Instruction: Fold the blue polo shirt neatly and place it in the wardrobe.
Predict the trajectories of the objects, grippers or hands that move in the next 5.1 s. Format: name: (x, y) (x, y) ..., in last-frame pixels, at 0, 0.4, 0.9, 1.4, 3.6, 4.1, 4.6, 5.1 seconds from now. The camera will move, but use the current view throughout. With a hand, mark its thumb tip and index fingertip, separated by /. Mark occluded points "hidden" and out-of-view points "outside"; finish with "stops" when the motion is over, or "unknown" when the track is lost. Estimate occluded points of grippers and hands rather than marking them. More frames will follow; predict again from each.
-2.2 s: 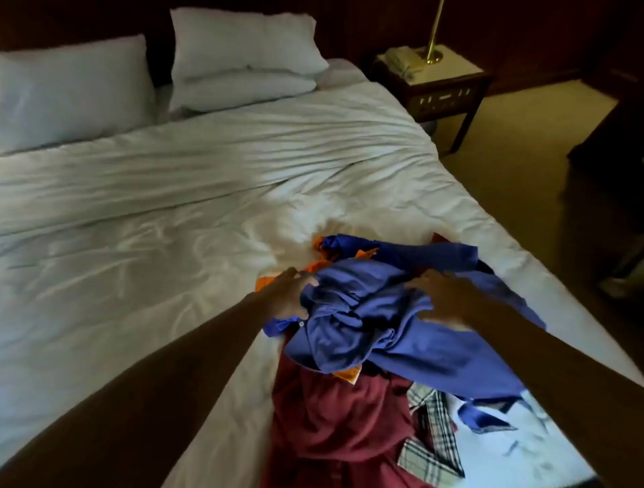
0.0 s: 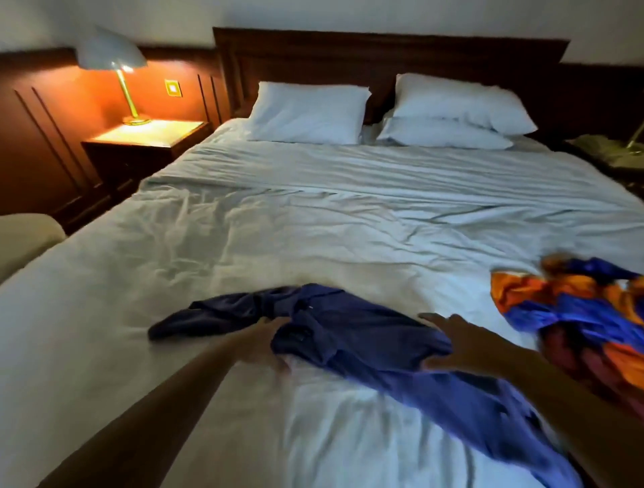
blue polo shirt: (367, 340) (345, 350) (345, 255) (398, 397) (348, 295) (372, 153) (341, 347) (339, 415)
left hand: (290, 371)/(286, 320) (252, 299)/(255, 302) (189, 46)/(176, 34) outside/(391, 439) (207, 121)/(203, 122) (216, 111)/(229, 101) (202, 375)/(199, 370) (211, 408)/(192, 427)
right hand: (418, 369)/(418, 315) (387, 322)/(392, 332) (495, 137)/(444, 166) (475, 399)/(476, 368) (586, 162)/outside (560, 89)/(551, 76) (483, 441)/(462, 427) (410, 474)/(408, 439)

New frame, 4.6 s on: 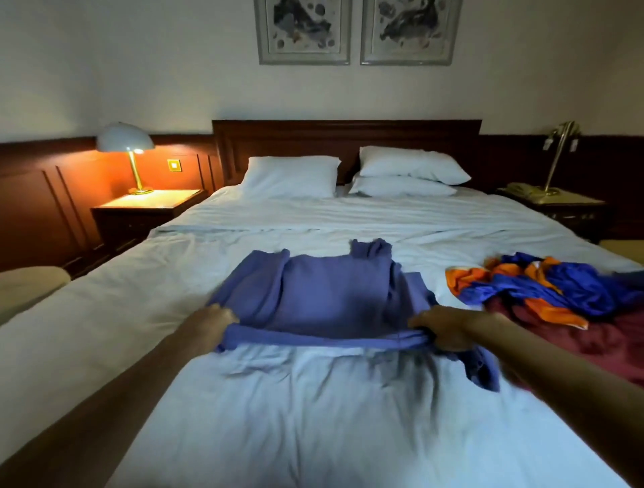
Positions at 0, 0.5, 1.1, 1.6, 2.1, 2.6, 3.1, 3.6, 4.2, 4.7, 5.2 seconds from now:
blue polo shirt: (332, 297) (335, 344) (324, 342) (326, 341) (338, 340) (337, 342) (315, 336) (304, 323) (310, 310) (299, 313) (294, 320)
left hand: (224, 341)/(221, 338) (236, 354)/(220, 371) (217, 340)/(220, 334) (235, 344)/(232, 358) (260, 344)/(252, 350) (208, 334)/(187, 343) (194, 341)/(177, 338) (222, 282)/(213, 288) (260, 270)/(253, 272) (227, 290)/(218, 289) (197, 268)/(188, 279)
right hand: (436, 341)/(422, 340) (389, 370)/(387, 359) (366, 379)/(369, 349) (368, 378)/(370, 351) (371, 378)/(371, 351) (370, 376)/(370, 351) (327, 356)/(333, 340) (314, 301)/(317, 285) (313, 285)/(317, 276) (304, 295)/(313, 282) (304, 311)/(310, 300)

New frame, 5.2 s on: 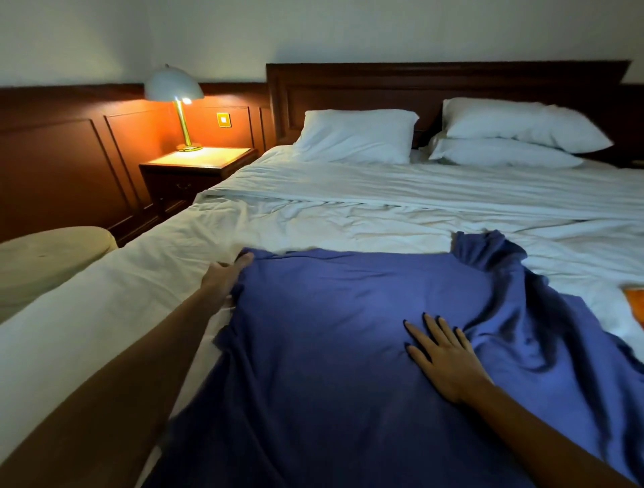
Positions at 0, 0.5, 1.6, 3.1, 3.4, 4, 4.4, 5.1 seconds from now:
blue polo shirt: (392, 352) (400, 366) (437, 385) (438, 389) (427, 376) (431, 378) (420, 353) (418, 337)
left hand: (253, 257)/(240, 270) (246, 328)/(229, 333) (154, 439)/(173, 391) (435, 427)/(412, 377) (432, 390)/(404, 345) (428, 343)/(398, 318) (417, 301)/(387, 276) (398, 269)/(387, 256)
right hand: (418, 349)/(409, 316) (425, 390)/(417, 347) outside/(490, 442) outside (623, 382)/(609, 351) outside (559, 300)/(570, 301) (564, 274)/(582, 275)

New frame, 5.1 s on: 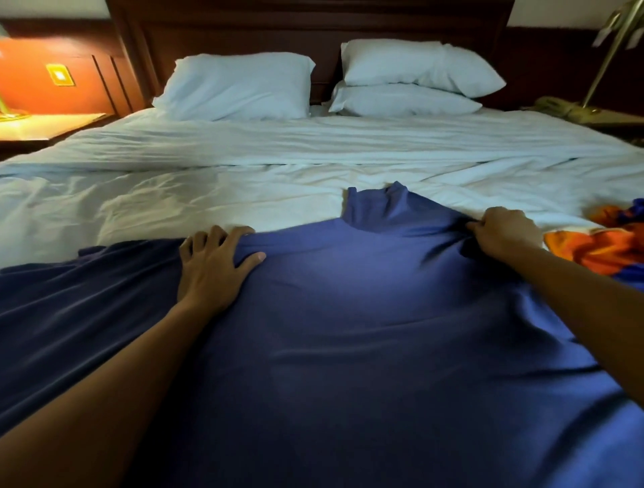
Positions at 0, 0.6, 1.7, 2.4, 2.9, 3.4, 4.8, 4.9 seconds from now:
blue polo shirt: (312, 337) (307, 335) (231, 326) (190, 344) (189, 345) (278, 411) stops
left hand: (259, 251)/(248, 233) (251, 247)/(238, 249) (106, 245)/(108, 243) (39, 243)/(18, 251) (6, 268)/outside (54, 308)/(56, 275) unknown
right hand: (472, 225)/(492, 224) (360, 202)/(367, 204) (331, 247)/(340, 219) (208, 283)/(223, 245) (204, 284)/(225, 244) (225, 278)/(247, 247) outside outside

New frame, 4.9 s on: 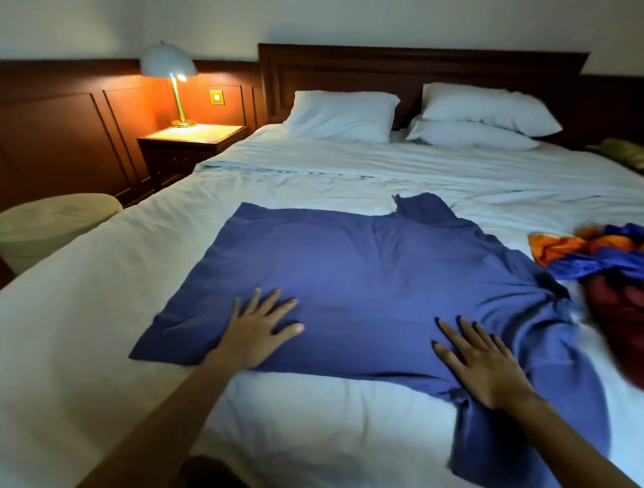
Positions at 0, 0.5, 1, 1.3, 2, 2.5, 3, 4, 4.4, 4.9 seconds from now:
blue polo shirt: (367, 294) (367, 294) (370, 292) (374, 294) (380, 302) (384, 292) (364, 289) stops
left hand: (300, 331)/(293, 300) (400, 322)/(387, 296) (429, 322)/(419, 295) (429, 321)/(418, 295) (406, 279)/(392, 258) (397, 254)/(383, 236) (391, 243)/(381, 228) (315, 294)/(317, 276) (244, 304)/(222, 288) (331, 377)/(358, 333)
right hand: (449, 352)/(442, 317) (487, 324)/(493, 306) (566, 362)/(559, 338) (595, 386)/(579, 379) (511, 274)/(528, 280) (472, 243)/(483, 233) (427, 230)/(437, 225) (429, 299)/(440, 280) (477, 345)/(479, 322) (427, 412)/(428, 344)

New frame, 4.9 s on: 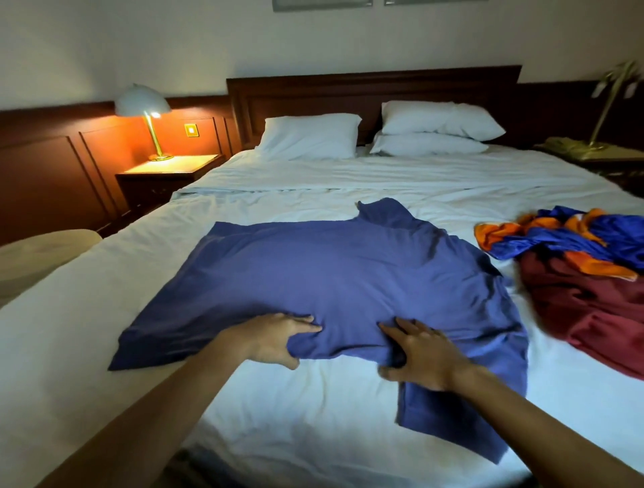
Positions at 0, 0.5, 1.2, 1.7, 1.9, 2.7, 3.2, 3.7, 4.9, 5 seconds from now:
blue polo shirt: (337, 287) (340, 271) (326, 265) (330, 260) (330, 260) (319, 259) (325, 259) (337, 265) (352, 260) (352, 260)
left hand: (295, 360)/(319, 320) (218, 306)/(214, 308) (196, 264)/(202, 259) (248, 285)/(249, 273) (215, 279)/(201, 267) (198, 249)/(197, 253) (207, 272)/(197, 258) (383, 277)/(364, 259) (394, 249)/(392, 262) (392, 247)/(391, 266)
right hand: (373, 374)/(380, 323) (471, 294)/(464, 294) (421, 244)/(421, 223) (428, 275)/(429, 260) (430, 277)/(432, 263) (352, 261)/(360, 265) (378, 266)/(371, 253) (451, 279)/(454, 274) (436, 252)/(439, 276) (438, 249)/(439, 272)

